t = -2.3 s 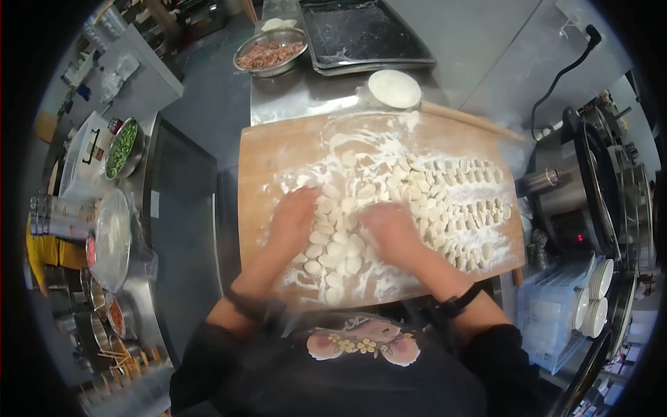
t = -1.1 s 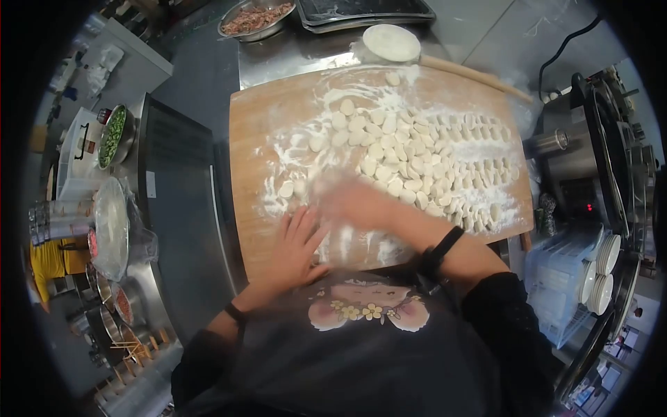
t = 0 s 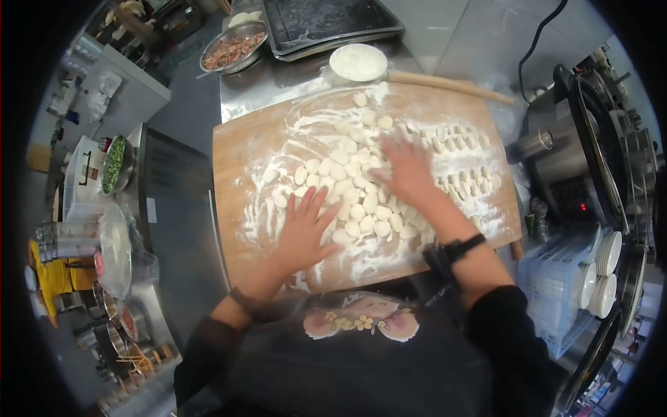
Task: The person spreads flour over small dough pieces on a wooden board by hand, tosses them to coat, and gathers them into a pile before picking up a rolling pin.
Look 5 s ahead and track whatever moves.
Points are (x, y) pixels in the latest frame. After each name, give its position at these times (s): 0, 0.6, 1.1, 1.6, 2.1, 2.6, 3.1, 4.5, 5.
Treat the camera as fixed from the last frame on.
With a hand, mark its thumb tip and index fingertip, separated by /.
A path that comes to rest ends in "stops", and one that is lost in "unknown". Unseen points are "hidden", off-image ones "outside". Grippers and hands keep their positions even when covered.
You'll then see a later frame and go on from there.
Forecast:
pile of small dough pieces: (373, 186) (374, 174) (371, 180) (375, 180) (373, 189) (377, 189) (393, 190) stops
left hand: (341, 242)/(337, 203) (362, 236)/(362, 202) (328, 196)/(308, 168) (324, 129)/(310, 117) (291, 159)/(285, 149) (330, 154)/(325, 146) (391, 157)/(386, 137) (395, 177)/(391, 156) (379, 181)/(376, 152)
right hand: (374, 174)/(383, 141) (360, 188)/(359, 158) (370, 131)/(364, 104) (405, 140)/(398, 118) (463, 138)/(456, 135) (438, 138)/(430, 125) (434, 189)/(427, 166) (438, 178)/(435, 152) (438, 203)/(440, 173)

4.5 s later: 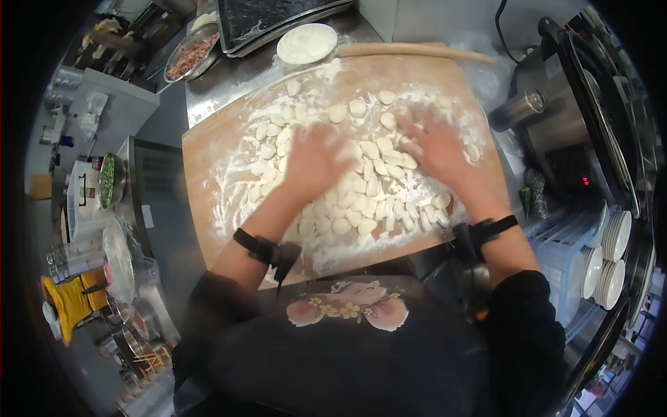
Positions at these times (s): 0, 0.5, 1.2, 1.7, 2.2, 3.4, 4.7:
pile of small dough pieces: (356, 172) (349, 172) (335, 163) (344, 155) stops
left hand: (348, 160)/(343, 138) (330, 167)/(323, 137) (405, 153)/(407, 134) (396, 142)/(403, 128) (399, 136)/(407, 128) (416, 122)/(415, 113) (408, 180)/(416, 178)
right hand: (401, 155)/(394, 127) (399, 185)/(398, 150) (418, 138)/(416, 122) (435, 134)/(432, 126) (440, 157)/(438, 131) (449, 157)/(452, 141) (424, 176)/(419, 166)

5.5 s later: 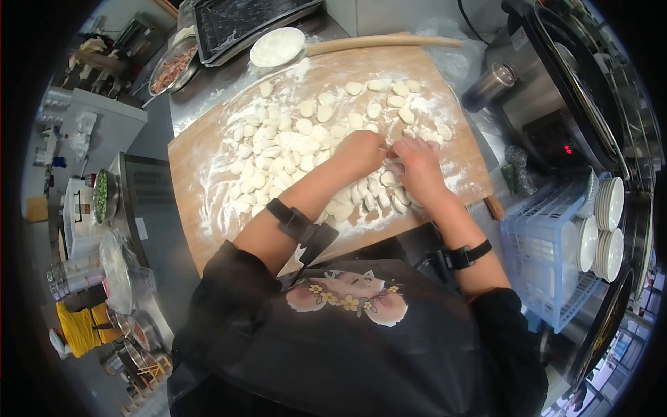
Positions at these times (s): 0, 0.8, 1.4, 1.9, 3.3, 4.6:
left hand: (383, 152)/(382, 151) (388, 149)/(384, 146) (378, 140)/(383, 125) (358, 179)/(360, 149) (407, 179)/(410, 161) (306, 187)/(312, 163)
right hand: (392, 166)/(394, 156) (396, 174)/(395, 167) (401, 176)/(393, 161) (404, 163)/(394, 139) (418, 153)/(415, 142) (348, 170)/(336, 137)

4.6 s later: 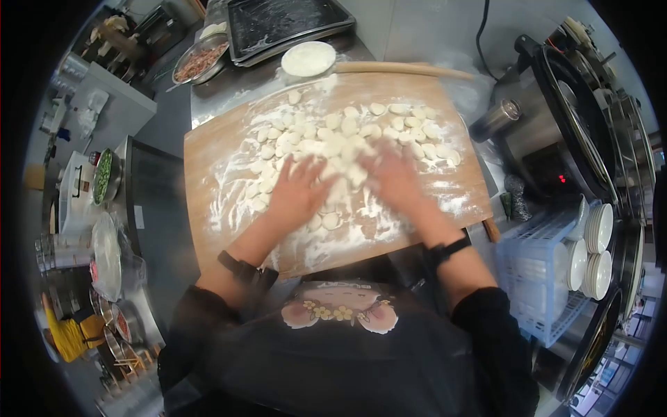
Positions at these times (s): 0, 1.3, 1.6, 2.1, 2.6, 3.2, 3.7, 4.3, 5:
pile of small dough pieces: (338, 151) (332, 147) (346, 149) (354, 143) (335, 152) (332, 157) (330, 161) (317, 160) (321, 161)
left hand: (326, 194)/(335, 172) (384, 190)/(382, 177) (383, 191)/(384, 181) (382, 188)/(386, 183) (373, 164)/(378, 160) (385, 177)/(384, 165) (390, 202)/(391, 180) (288, 228)/(280, 211) (313, 163)/(306, 150)
right hand: (366, 183)/(359, 151) (387, 172)/(390, 161) (391, 157)/(392, 151) (384, 186)/(380, 173) (389, 179)/(386, 168) (396, 173)/(391, 165) (402, 201)/(394, 174) (402, 152)/(392, 138) (352, 119)/(342, 118)

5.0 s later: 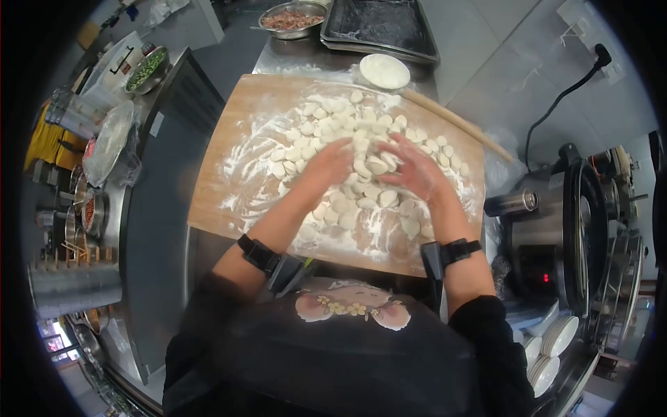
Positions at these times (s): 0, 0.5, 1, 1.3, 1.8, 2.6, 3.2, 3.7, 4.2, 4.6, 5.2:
pile of small dough pieces: (356, 162) (353, 158) (347, 141) (349, 144) (353, 144) (368, 157) (361, 158) (354, 153) (356, 164) (355, 160) (350, 172)
left hand: (349, 160)/(347, 146) (292, 217)/(292, 209) (350, 176)/(355, 168) (294, 150)/(294, 142) (360, 212)/(367, 186) (324, 141)/(314, 129) (327, 139)/(319, 135) (339, 124)/(346, 115) (350, 113)/(337, 105) (349, 90)/(349, 87) (316, 110)/(313, 124)
right hand: (402, 141)/(391, 136) (446, 205)/(427, 210) (414, 133)/(386, 137) (370, 152)/(374, 135) (394, 173)/(396, 149) (429, 150)/(439, 145) (410, 144)/(395, 152) (413, 132)/(405, 133) (380, 116)/(373, 128) (403, 103)/(398, 111) (412, 121)/(399, 131)

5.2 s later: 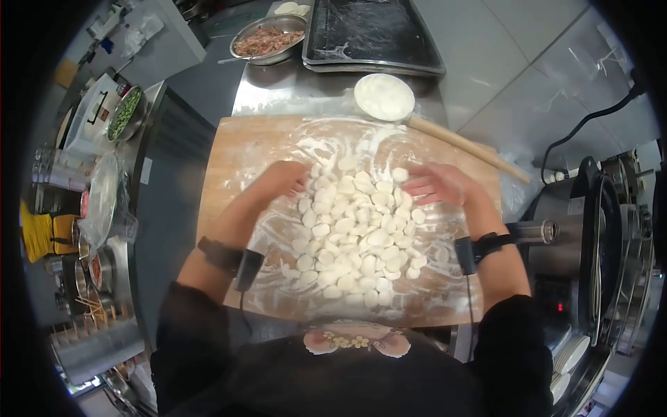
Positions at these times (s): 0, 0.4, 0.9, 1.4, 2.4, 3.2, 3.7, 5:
left hand: (310, 165)/(308, 179) (345, 160)/(359, 165) (344, 152)/(341, 145) (289, 199)/(300, 202) (334, 157)/(327, 137) (235, 195)/(230, 179) (288, 208)/(296, 192) (300, 193)/(296, 172)
right hand: (421, 162)/(406, 169) (384, 164)/(366, 173) (347, 152)/(346, 142) (449, 189)/(433, 195) (397, 162)/(400, 134) (319, 176)/(306, 150) (449, 158)/(432, 163) (327, 170)/(330, 154)

